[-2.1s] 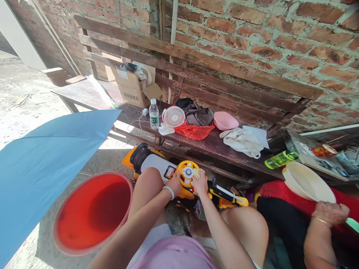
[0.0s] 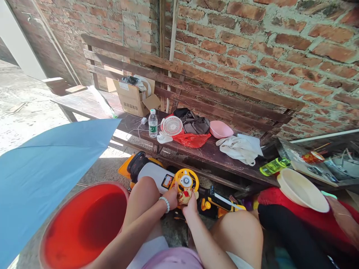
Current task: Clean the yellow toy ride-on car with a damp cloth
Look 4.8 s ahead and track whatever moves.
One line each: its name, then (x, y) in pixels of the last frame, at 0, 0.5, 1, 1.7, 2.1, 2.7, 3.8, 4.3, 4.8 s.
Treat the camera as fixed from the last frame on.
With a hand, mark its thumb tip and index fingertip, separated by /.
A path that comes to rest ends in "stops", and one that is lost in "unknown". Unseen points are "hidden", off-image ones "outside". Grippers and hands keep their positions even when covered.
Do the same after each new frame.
pale yellow cleaning cloth: hidden (195, 189) (182, 173) (197, 178) (190, 195) (179, 214) (186, 196) (179, 173) (190, 172)
left hand: (179, 203)/(177, 182) (180, 207)/(177, 182) (177, 193)/(177, 178) (177, 187)/(177, 175) unknown

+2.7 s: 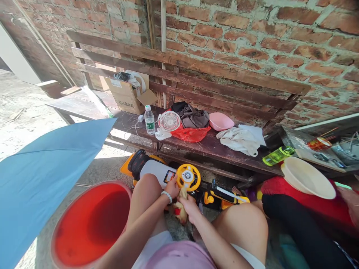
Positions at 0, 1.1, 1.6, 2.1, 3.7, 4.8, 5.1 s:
pale yellow cleaning cloth: (181, 208) (187, 191) (179, 169) (190, 167) (184, 179) (185, 166) (184, 167)
left hand: (176, 186)/(177, 175) (175, 186)/(178, 174) (178, 186)/(180, 178) (179, 187)/(178, 175) (177, 176)/(181, 177) (181, 183)/(179, 174) (181, 184)/(178, 173)
right hand: (177, 196)/(178, 192) (190, 198)/(184, 192) (184, 176)/(177, 169) (194, 174)/(191, 169) (182, 193)/(177, 184) (188, 169)/(188, 164) (187, 168)/(186, 165)

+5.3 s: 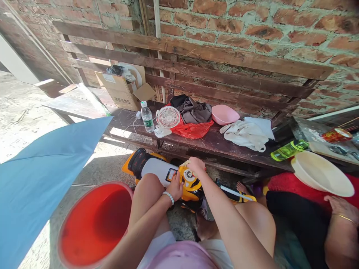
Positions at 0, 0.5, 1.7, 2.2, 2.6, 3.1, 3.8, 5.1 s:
pale yellow cleaning cloth: (186, 164) (199, 167) (203, 171) (204, 179) (206, 180) (199, 169) (204, 178) (200, 174)
right hand: (189, 166)/(188, 164) (199, 165)/(198, 163) (203, 168)/(201, 166) (198, 167)/(199, 169) (199, 177)/(200, 170) (199, 169)/(197, 167) (199, 169)/(199, 167) (199, 170)/(200, 170)

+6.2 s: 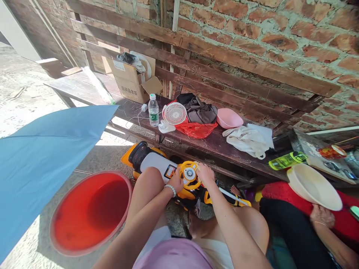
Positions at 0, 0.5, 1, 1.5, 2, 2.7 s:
pale yellow cleaning cloth: (197, 170) (201, 180) (201, 181) (198, 172) (201, 183) (200, 174)
right hand: (199, 171)/(198, 166) (199, 172)/(200, 169) (200, 175)/(201, 171) (198, 168)/(198, 169) (200, 177)/(202, 174) (198, 169)/(197, 168)

